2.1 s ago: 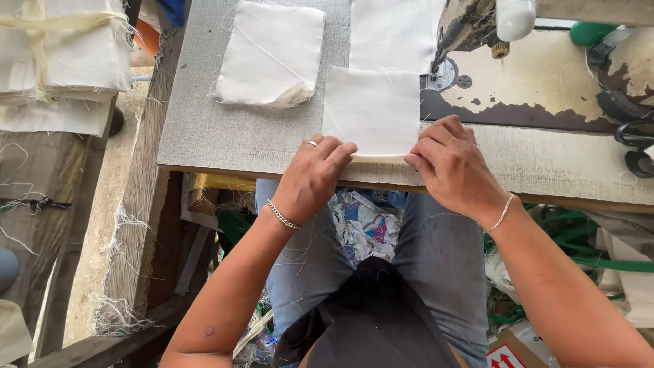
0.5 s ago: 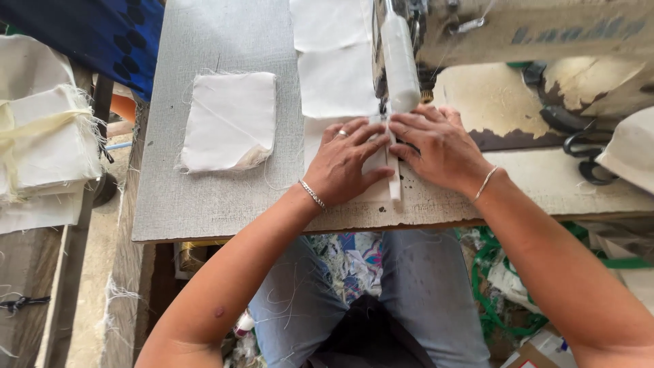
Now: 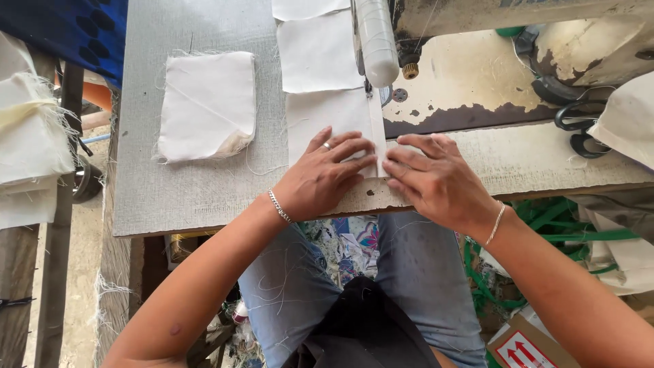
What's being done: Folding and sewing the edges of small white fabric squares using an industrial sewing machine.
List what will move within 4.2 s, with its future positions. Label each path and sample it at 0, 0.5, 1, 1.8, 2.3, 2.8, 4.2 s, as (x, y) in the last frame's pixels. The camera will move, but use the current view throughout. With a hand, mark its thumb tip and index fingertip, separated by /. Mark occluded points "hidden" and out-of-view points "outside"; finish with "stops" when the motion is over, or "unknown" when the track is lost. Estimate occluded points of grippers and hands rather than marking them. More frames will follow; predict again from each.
white fabric square: (334, 134) (335, 133) (328, 71) (321, 59) stops
white fabric square: (208, 106) (208, 106) (208, 106) (207, 97) (200, 101) (302, 153) (317, 162)
left hand: (363, 176)/(377, 159) (364, 197)/(380, 176) (360, 128)/(372, 111) (230, 136)/(232, 135) (224, 99)/(212, 101) (326, 210)/(324, 201) (308, 221)/(310, 209)
right hand: (389, 184)/(381, 165) (385, 202)/(381, 172) (377, 135)/(386, 118) (376, 119)/(372, 92) (378, 116)/(383, 97) (360, 187)/(357, 187) (360, 212)/(366, 210)

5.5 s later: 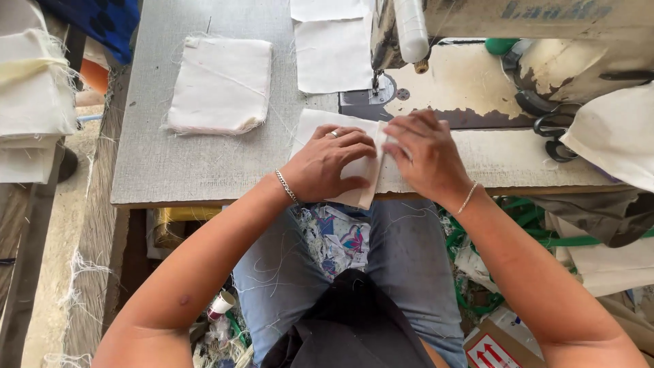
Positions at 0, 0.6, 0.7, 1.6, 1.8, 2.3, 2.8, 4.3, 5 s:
white fabric square: (337, 158) (343, 133) (342, 134) (339, 126) (343, 127) (343, 128) (338, 90) (358, 49) (358, 49)
left hand: (369, 182)/(374, 159) (384, 146)/(383, 112) (384, 146)/(384, 111) (376, 156)/(382, 129) (371, 175)/(384, 152) (370, 189)/(381, 166) (367, 147)/(378, 126) (245, 127)/(245, 118) (240, 113)/(236, 118)
right hand: (383, 143)/(387, 136) (381, 115)/(379, 100) (382, 116)/(379, 100) (387, 154)/(382, 138) (388, 187)/(388, 163) (388, 193)/(387, 160) (381, 153)/(383, 127) (383, 120)/(382, 81) (385, 115)/(384, 80)

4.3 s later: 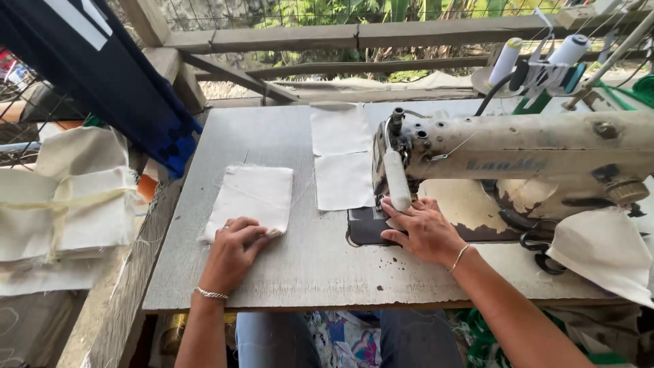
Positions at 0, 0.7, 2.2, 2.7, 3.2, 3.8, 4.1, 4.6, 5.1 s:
white fabric square: (251, 202) (252, 204) hidden hidden hidden (370, 241) (369, 245) (364, 246) (362, 248)

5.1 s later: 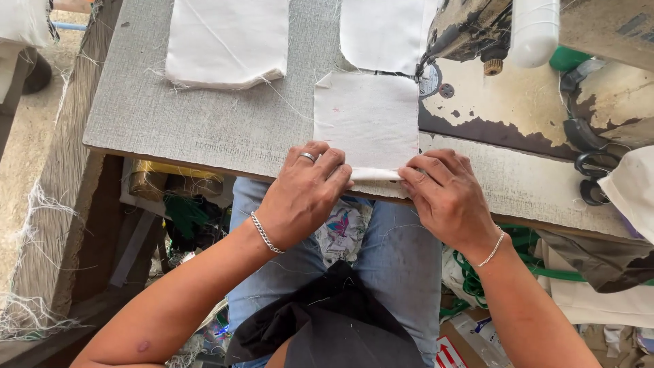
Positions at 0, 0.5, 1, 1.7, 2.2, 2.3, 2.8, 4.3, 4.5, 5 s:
white fabric square: (366, 126) (366, 128) (376, 125) (372, 129) (360, 130) (365, 131) (375, 120) (384, 97) (385, 99) (390, 69)
left hand: (351, 178)/(347, 173) (352, 183)/(352, 172) (355, 183)/(354, 175) (336, 167)/(338, 168) (374, 178)/(406, 152) (388, 176)/(414, 142) (412, 155)/(422, 116) (397, 165)/(412, 153) (397, 173)/(413, 157) (405, 145)/(414, 128)
right hand: (404, 181)/(400, 173) (401, 180)/(395, 172) (403, 184)/(403, 178) (405, 169)/(424, 179) (430, 109)/(451, 112) (428, 119)/(432, 114) (421, 120)/(422, 94) (416, 183)/(415, 156) (413, 189)/(413, 159) (413, 160)/(416, 130)

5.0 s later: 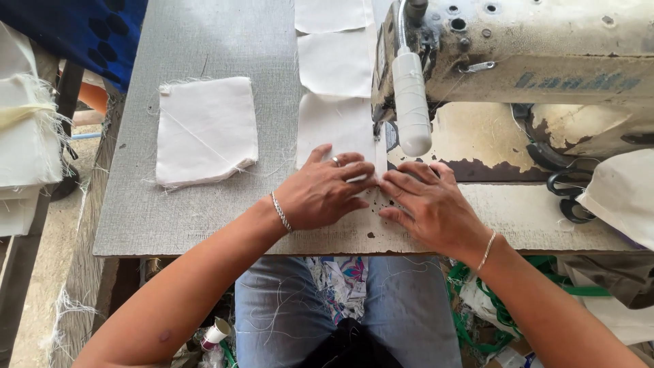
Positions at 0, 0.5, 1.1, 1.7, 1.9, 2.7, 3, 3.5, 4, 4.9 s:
white fabric square: (341, 138) (330, 99) stops
white fabric square: (206, 131) (206, 131) (207, 124) (215, 133) (287, 175) (314, 206) (316, 210) (317, 208) (322, 206) (316, 195)
left hand: (369, 202)/(378, 182) (297, 146)/(301, 127) (241, 158)/(236, 158) (213, 122)/(215, 113) (324, 198)/(324, 200) (329, 275)/(329, 246) (315, 251)/(318, 254) (313, 245)/(324, 245) (318, 262)/(317, 259) (302, 251)/(304, 244)
right hand: (380, 214)/(380, 184) (379, 177)/(382, 144) (374, 174)/(378, 143) (376, 176)/(382, 144) (352, 229)/(353, 183) (356, 256)/(356, 250) (353, 250)/(367, 255) (346, 246)/(362, 242) (350, 253)/(348, 236) (357, 243)/(359, 239)

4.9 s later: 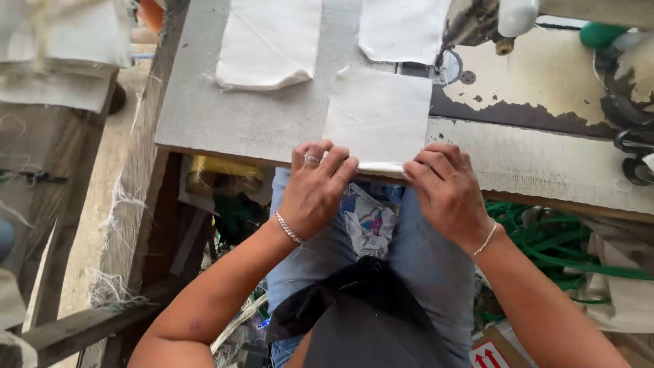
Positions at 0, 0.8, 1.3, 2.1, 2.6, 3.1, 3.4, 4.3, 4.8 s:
white fabric square: (376, 121) (384, 132) (377, 134) (378, 139) (376, 140) (374, 140) (372, 141) (384, 117) (385, 108)
left hand: (352, 175)/(355, 169) (353, 178)/(357, 173) (349, 179)/(357, 179) (338, 183)/(343, 178) (542, 259)/(559, 248) (566, 277)/(583, 246) (407, 181)/(416, 134) (423, 152)/(425, 106) (411, 155)/(423, 119)
right hand: (406, 176)/(408, 173) (405, 187)/(404, 174) (414, 186)/(411, 179) (415, 173)/(433, 175) unknown

